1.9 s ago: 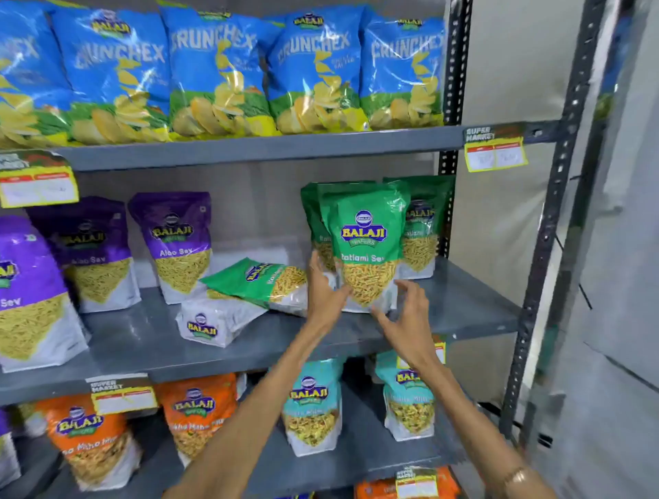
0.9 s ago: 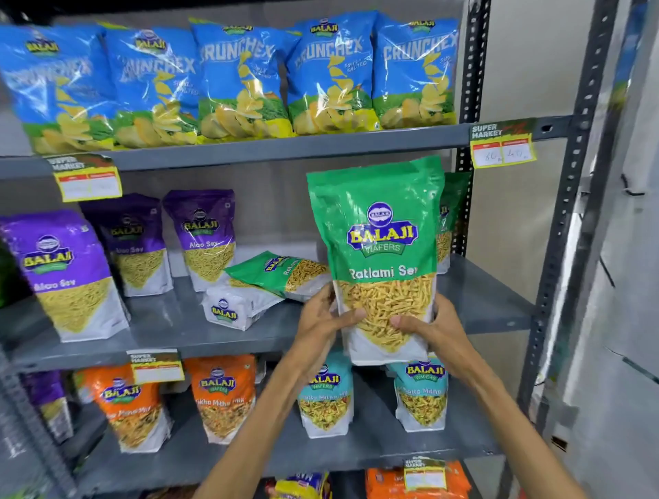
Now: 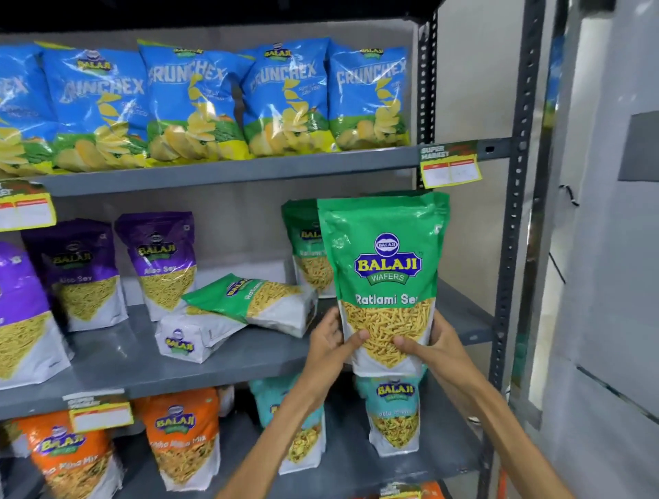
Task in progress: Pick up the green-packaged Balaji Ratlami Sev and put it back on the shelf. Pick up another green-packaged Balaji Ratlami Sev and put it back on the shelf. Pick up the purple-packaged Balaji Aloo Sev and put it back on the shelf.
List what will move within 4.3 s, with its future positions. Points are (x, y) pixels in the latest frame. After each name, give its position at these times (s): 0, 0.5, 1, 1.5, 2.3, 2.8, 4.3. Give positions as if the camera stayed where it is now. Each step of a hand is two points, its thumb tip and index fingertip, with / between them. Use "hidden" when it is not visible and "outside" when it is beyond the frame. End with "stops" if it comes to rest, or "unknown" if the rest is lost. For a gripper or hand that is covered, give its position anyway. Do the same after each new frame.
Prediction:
green Balaji Ratlami Sev pouch: (385, 283) (423, 253) stops
green Balaji Ratlami Sev pouch: (255, 302) (255, 302) (255, 302) (259, 303) (254, 312) (267, 314) (335, 260)
purple Balaji Aloo Sev pouch: (198, 332) (198, 332) (198, 332) (198, 332) (198, 332) (198, 332) (218, 318)
left hand: (366, 334)/(356, 305) (417, 286)/(402, 269) (326, 301)/(325, 292) (267, 305)/(263, 320) (223, 360)/(223, 329) (217, 376)/(215, 327) (197, 290)/(190, 282)
right hand: (393, 342)/(400, 309) (430, 292)/(438, 269) (373, 302)/(375, 302) (276, 274)/(282, 283) (237, 380)/(280, 320) (249, 416)/(291, 335) (242, 303)/(252, 326)

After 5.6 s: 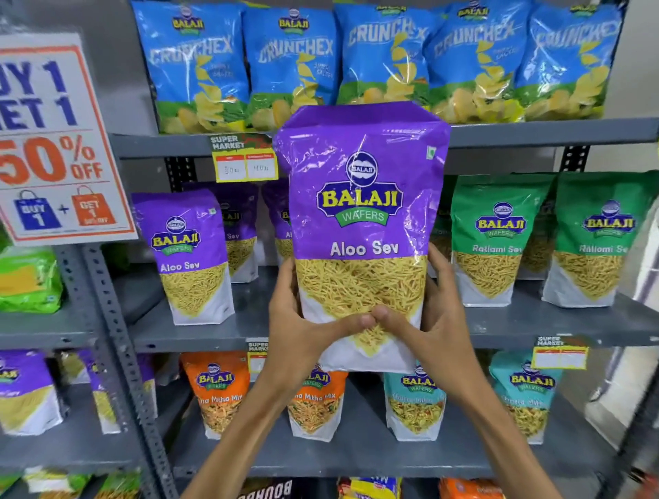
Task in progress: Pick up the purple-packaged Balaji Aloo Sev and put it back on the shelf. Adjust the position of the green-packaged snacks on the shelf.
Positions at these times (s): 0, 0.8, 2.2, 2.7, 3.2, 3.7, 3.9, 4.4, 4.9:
green Balaji Ratlami Sev pouch: (597, 240) (597, 240) (597, 240) (597, 240) (597, 240) (597, 240) (597, 240) (597, 240) (580, 240)
green Balaji Ratlami Sev pouch: (493, 240) (493, 240) (493, 240) (493, 240) (493, 240) (487, 240) (478, 240) stops
purple Balaji Aloo Sev pouch: (362, 237) (299, 248) (290, 252) stops
left hand: (370, 315)/(322, 254) (302, 292)/(279, 256) (279, 319)/(267, 288) (283, 317)/(256, 276) (437, 305)/(427, 282) (483, 300)/(457, 273) (473, 300)/(458, 275) (479, 303)/(441, 266) (577, 293)/(536, 256)
right hand: (378, 301)/(418, 236) (305, 280)/(323, 255) (290, 306)/(305, 283) (296, 303)/(322, 277) (477, 299)/(487, 290) (490, 293)/(501, 276) (486, 294)/(497, 273) (496, 296)/(510, 274) (594, 269)/(640, 259)

